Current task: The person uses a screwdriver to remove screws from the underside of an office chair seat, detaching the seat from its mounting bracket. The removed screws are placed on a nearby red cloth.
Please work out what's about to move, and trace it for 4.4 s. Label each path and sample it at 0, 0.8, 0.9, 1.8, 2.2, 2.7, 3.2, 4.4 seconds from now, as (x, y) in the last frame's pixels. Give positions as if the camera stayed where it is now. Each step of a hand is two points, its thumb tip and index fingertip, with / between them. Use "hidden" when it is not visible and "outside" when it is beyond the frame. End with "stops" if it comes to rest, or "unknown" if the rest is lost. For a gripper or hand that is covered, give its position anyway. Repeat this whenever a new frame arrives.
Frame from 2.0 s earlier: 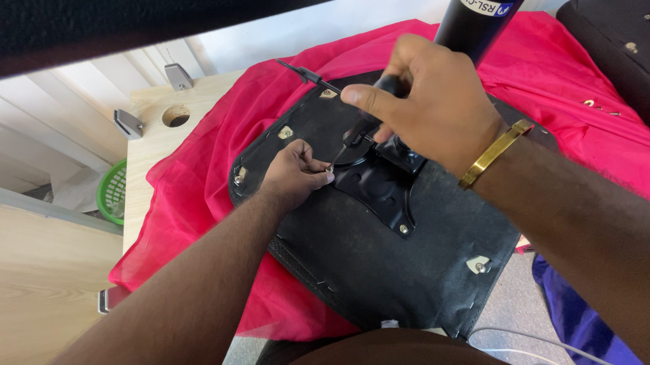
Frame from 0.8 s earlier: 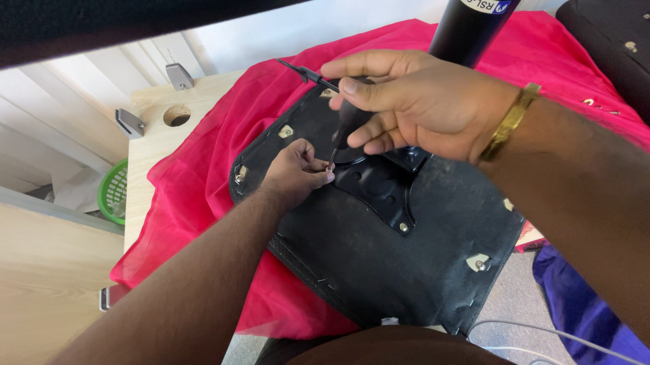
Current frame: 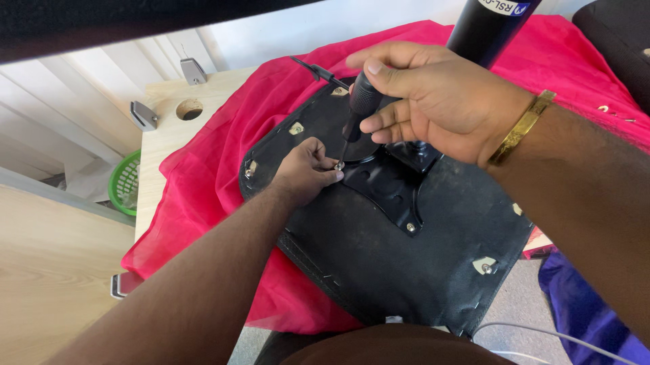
black-handled screwdriver: (359, 113) (355, 113) (357, 110) (350, 108) (348, 111) (351, 108) (345, 110) (342, 115)
right hand: (373, 69)/(355, 81) (356, 76)/(344, 82) (354, 70)/(344, 79) (361, 64)/(350, 77) (349, 75)/(334, 76) (363, 64)/(338, 74) (349, 78)/(332, 71) (335, 93)/(322, 79)

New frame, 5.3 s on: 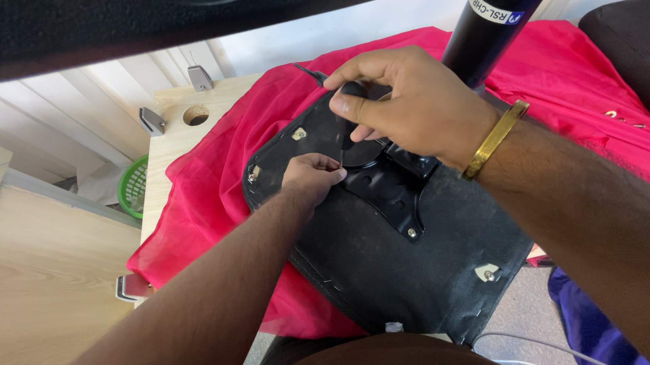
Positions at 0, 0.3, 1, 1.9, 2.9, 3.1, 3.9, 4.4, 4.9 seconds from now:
right hand: (336, 103)/(326, 92) (344, 94)/(335, 87) (376, 70)/(357, 82) (356, 89)/(346, 78) (358, 97)/(347, 92) (359, 100)/(349, 96) (352, 96)/(373, 96) (373, 79)/(351, 88) (355, 80)/(355, 96)

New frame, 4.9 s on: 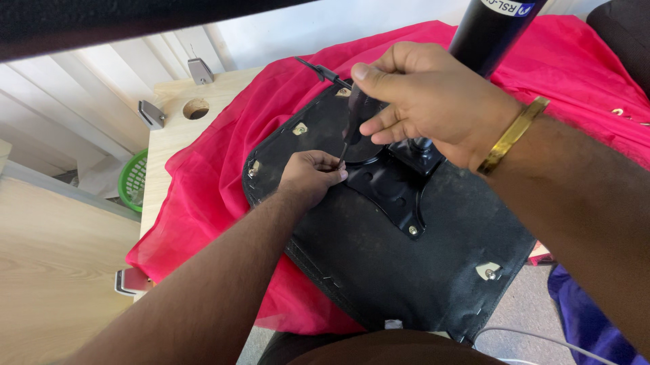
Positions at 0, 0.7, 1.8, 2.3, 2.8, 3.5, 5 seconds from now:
right hand: (360, 72)/(359, 88) (371, 66)/(346, 83) (352, 76)/(341, 75) (366, 68)/(353, 76) (371, 75)/(347, 80) (365, 65)/(353, 69) (345, 81)/(348, 84)

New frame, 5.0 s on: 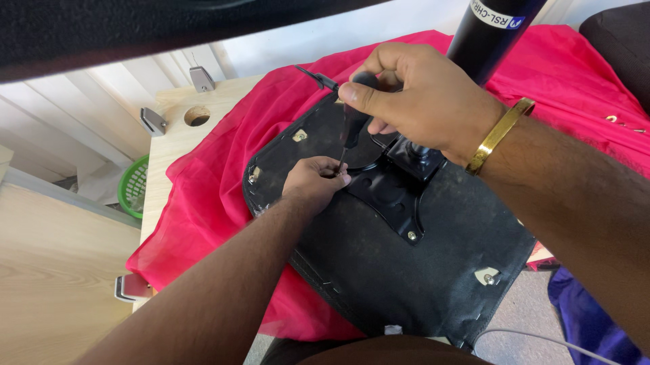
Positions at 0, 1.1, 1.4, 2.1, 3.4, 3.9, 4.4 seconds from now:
black-handled screwdriver: (354, 120) (383, 94) (447, 170) hidden hidden hidden hidden
left hand: (348, 179)/(343, 170) (342, 175)/(340, 165) (341, 176)/(338, 167) (343, 174)/(353, 168) (337, 167)/(343, 161) (336, 167)/(343, 163) (341, 170)/(339, 174)
right hand: (346, 90)/(348, 92) (397, 34)/(386, 47) (377, 118)/(386, 133) (368, 258)/(388, 256) (396, 227)/(413, 218) (397, 228)/(407, 209) (402, 232)/(409, 212)

